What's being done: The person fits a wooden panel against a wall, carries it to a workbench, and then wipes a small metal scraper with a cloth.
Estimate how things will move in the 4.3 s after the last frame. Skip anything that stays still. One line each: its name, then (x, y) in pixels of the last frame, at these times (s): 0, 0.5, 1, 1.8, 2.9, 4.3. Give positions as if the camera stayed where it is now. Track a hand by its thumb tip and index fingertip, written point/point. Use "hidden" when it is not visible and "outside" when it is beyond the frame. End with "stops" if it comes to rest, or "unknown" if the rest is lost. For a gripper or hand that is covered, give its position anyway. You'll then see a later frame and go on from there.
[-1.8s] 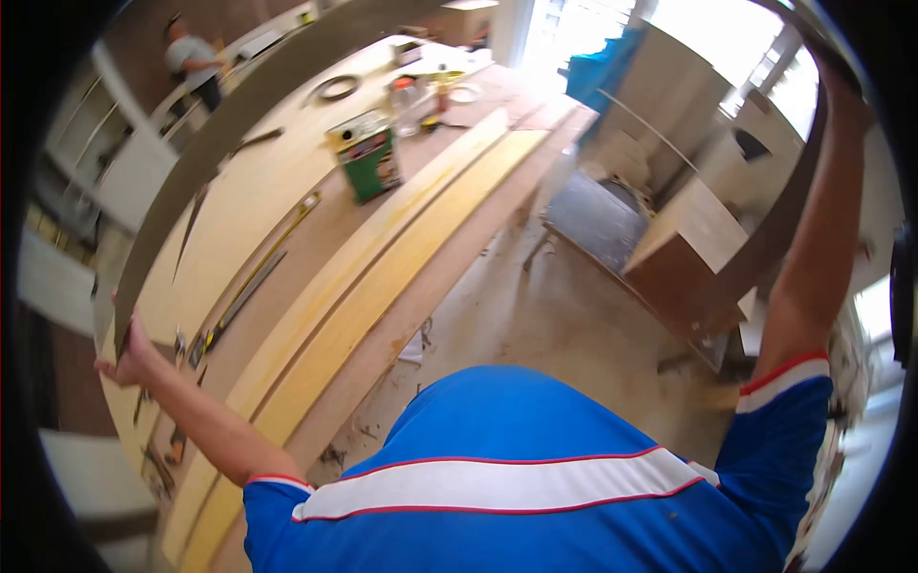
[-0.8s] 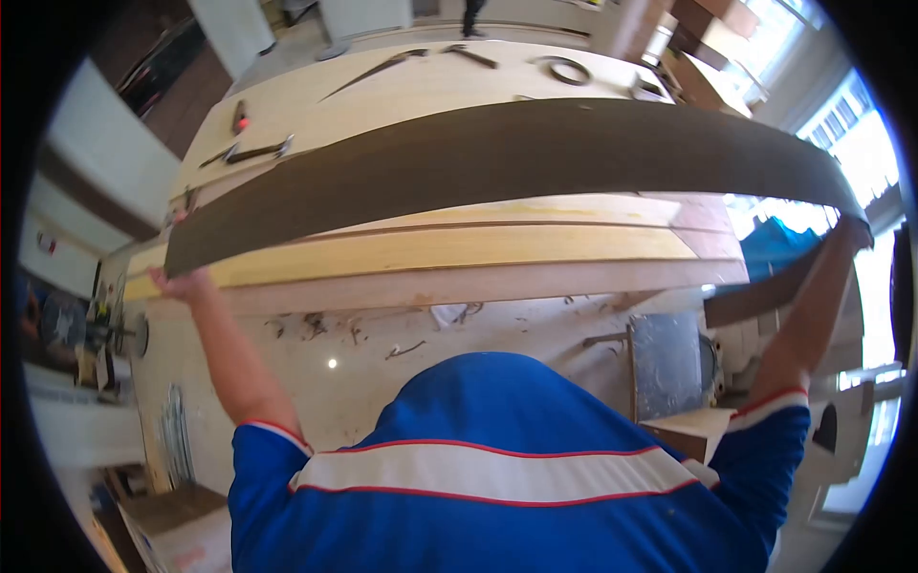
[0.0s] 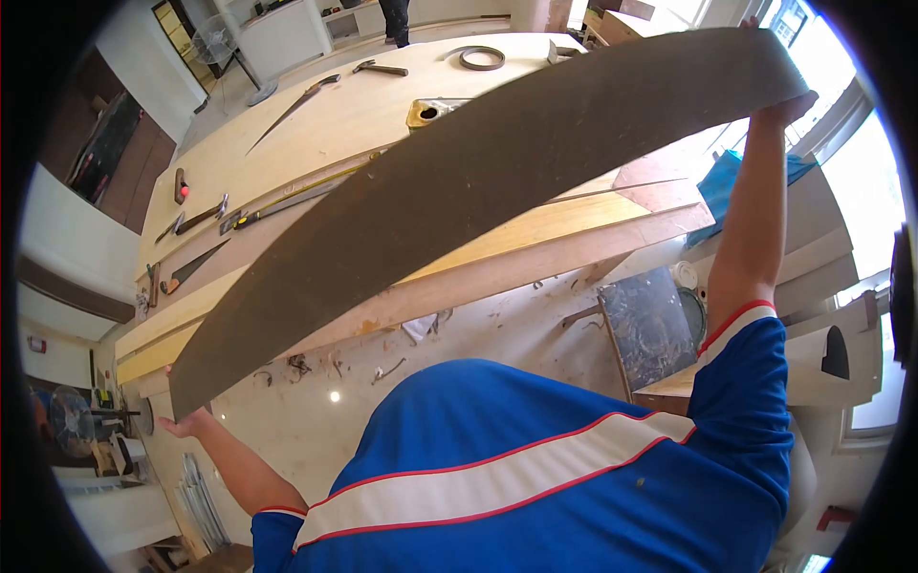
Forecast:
long dark brown laminate strip: (509, 155) (364, 283) (330, 256) (533, 190) hidden (156, 319)
left hand: (159, 416)/(166, 374) (153, 447)/(152, 419) (126, 422)/(127, 391) (346, 404)/(377, 416) (302, 502)/(335, 507) (166, 442)/(165, 438)

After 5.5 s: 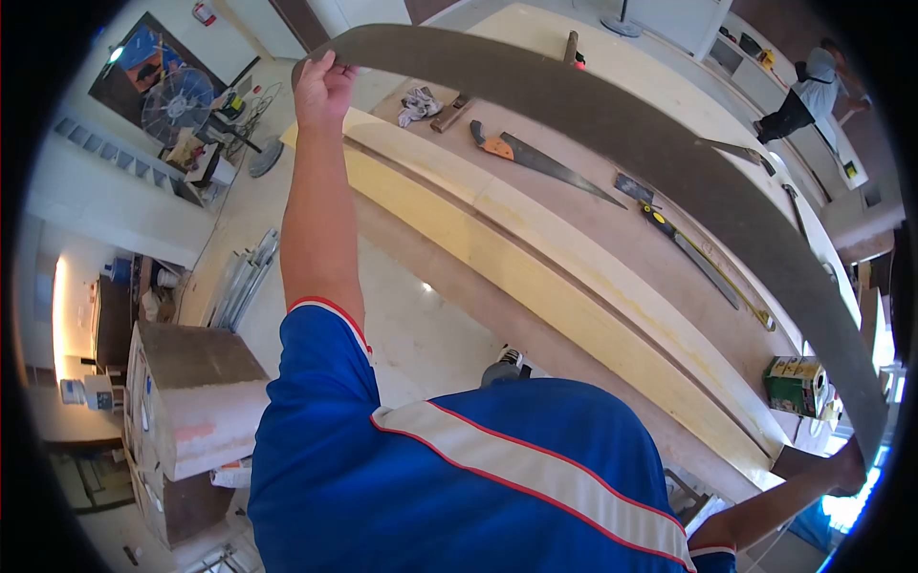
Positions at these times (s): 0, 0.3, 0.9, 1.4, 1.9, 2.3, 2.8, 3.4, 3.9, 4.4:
long dark brown laminate strip: (674, 169) (584, 157) (539, 207) (540, 204) (536, 219) (554, 221) (617, 259) (686, 339) (670, 348) (644, 328)
left hand: (330, 53)/(324, 48) (373, 89)/(364, 85) (421, 161)/(411, 156) (398, 162)/(392, 156) (402, 154)/(390, 158) (439, 187)/(441, 189) (442, 189)/(447, 197) (441, 183)/(454, 184) (417, 159)/(423, 162) (429, 165)/(430, 182)

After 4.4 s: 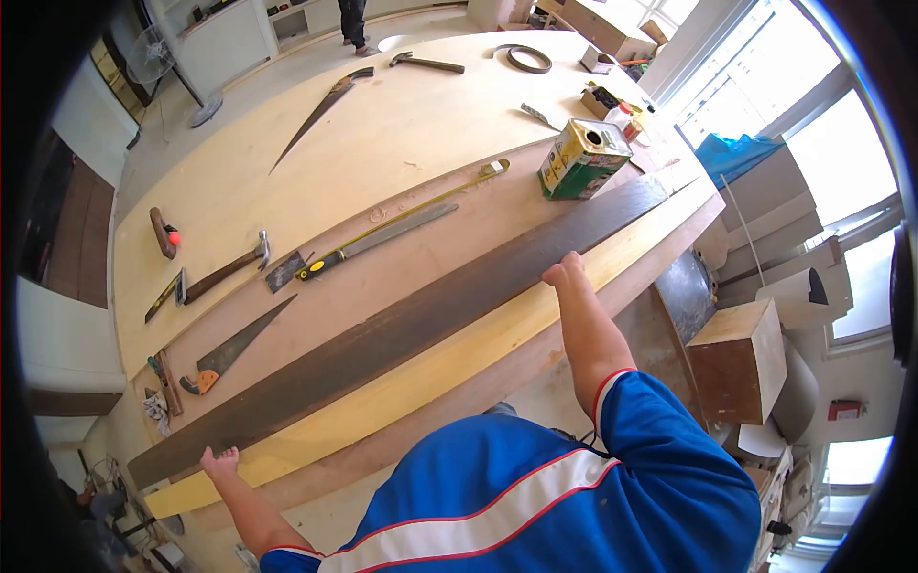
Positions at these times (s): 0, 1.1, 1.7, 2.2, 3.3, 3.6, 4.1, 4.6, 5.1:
long dark brown laminate strip: (423, 318) (410, 319) (416, 314) (387, 332) (399, 294) stops
long yellow wooden plank: (438, 365) (438, 365) (438, 365) (438, 365) (438, 365) (438, 365) (438, 365) (438, 365) (460, 341)
left hand: (204, 444)/(219, 446) (233, 437)/(236, 437) (319, 438)/(310, 437) (345, 469)/(340, 467) (388, 463)/(382, 465) (444, 386)/(411, 378) (541, 349)/(488, 311) (433, 404)/(404, 387) (417, 415)/(406, 368)
right hand: (567, 250)/(550, 244) (571, 263)/(548, 273) (533, 259)/(528, 256) (529, 258)/(529, 257) (510, 294)/(512, 319) (487, 359)/(469, 366) (513, 317)/(463, 355) (543, 340)/(535, 307) (593, 315)/(576, 271)

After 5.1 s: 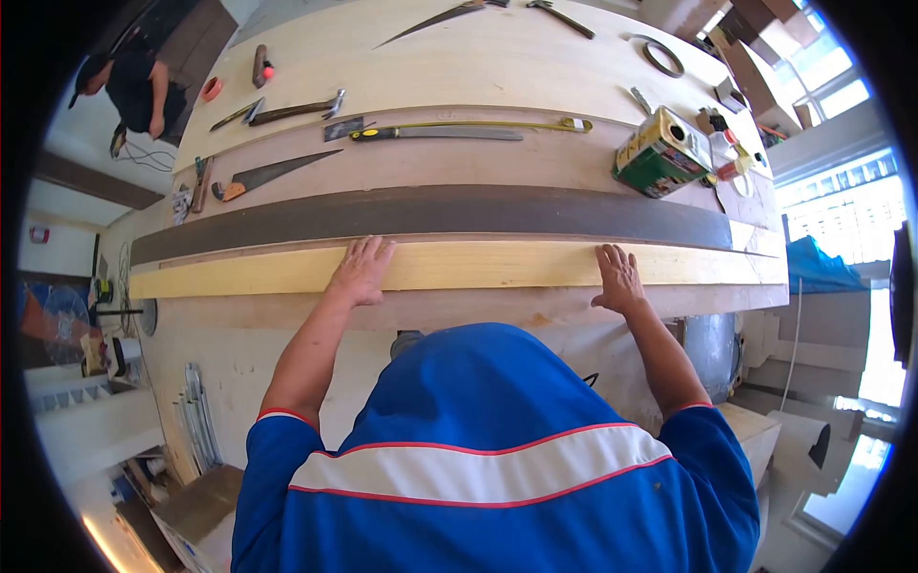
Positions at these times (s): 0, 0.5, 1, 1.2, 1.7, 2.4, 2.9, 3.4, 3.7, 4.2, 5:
long yellow wooden plank: (466, 264) (470, 263) (470, 281) (478, 287) (493, 301) stops
left hand: (377, 291)/(391, 243) (377, 293)/(391, 234) (374, 296)/(394, 247) (378, 304)/(397, 256) (400, 315)/(405, 267) (384, 323)/(365, 284) (336, 350)/(317, 326) (334, 360)/(314, 337) (332, 353)/(311, 330) (331, 357)/(313, 337) (354, 395)/(349, 390)
right hand: (596, 302)/(601, 248) (603, 286)/(600, 238) (602, 300)/(602, 264) (604, 305)/(604, 267) (612, 312)/(614, 273) (656, 297)/(665, 291) (690, 288)/(689, 289) (692, 286)/(691, 287) (693, 325)/(693, 329) (528, 462)/(525, 465) (610, 416)/(611, 420)

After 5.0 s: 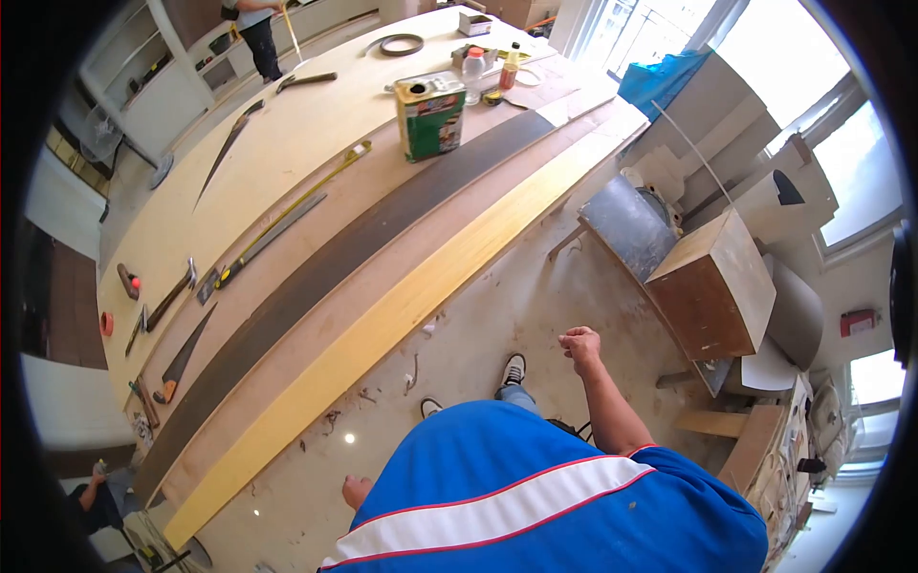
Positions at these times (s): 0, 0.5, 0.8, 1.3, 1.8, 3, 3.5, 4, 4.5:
long yellow wooden plank: (384, 327) (384, 327) (384, 327) (384, 327) (384, 327) (368, 344) (384, 331) (381, 336) (406, 321)
left hand: (362, 481)/(357, 481) (445, 381)/(432, 373) (426, 347)/(407, 304) (408, 341)/(384, 289) (388, 415)/(357, 393) (362, 385)/(337, 340) (357, 389)/(328, 340) stops
right hand: (562, 332)/(567, 334) (649, 267)/(640, 272) (660, 265)/(644, 265) (648, 258)/(617, 248) (551, 225)/(518, 228) (538, 216)/(506, 238) (514, 244)/(491, 275) (489, 289)/(467, 315) (508, 272)/(469, 280)

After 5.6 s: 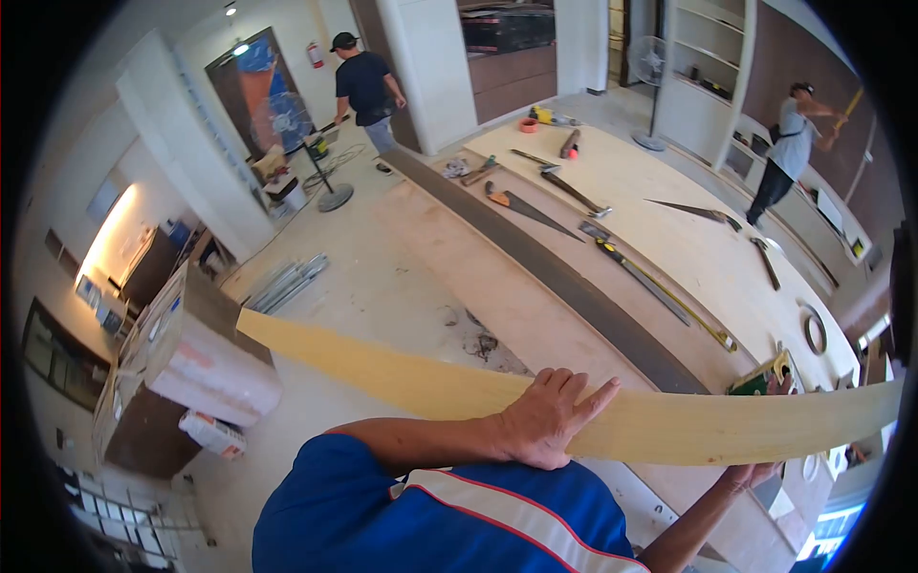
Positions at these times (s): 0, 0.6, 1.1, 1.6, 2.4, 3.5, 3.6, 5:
long yellow wooden plank: (610, 424) (522, 378) (372, 287) (299, 274) hidden (542, 180) (547, 195) (608, 424)
left hand: (567, 447)/(616, 378) (496, 416)/(488, 338) (385, 382)/(355, 346) (219, 412)/(172, 338) unknown
right hand: (794, 426)/(795, 387) (569, 313)/(543, 278) (409, 154)/(372, 163) (409, 100)/(378, 107) outside (724, 323)/(712, 284) (751, 397)/(742, 367) (668, 497)/(669, 465)

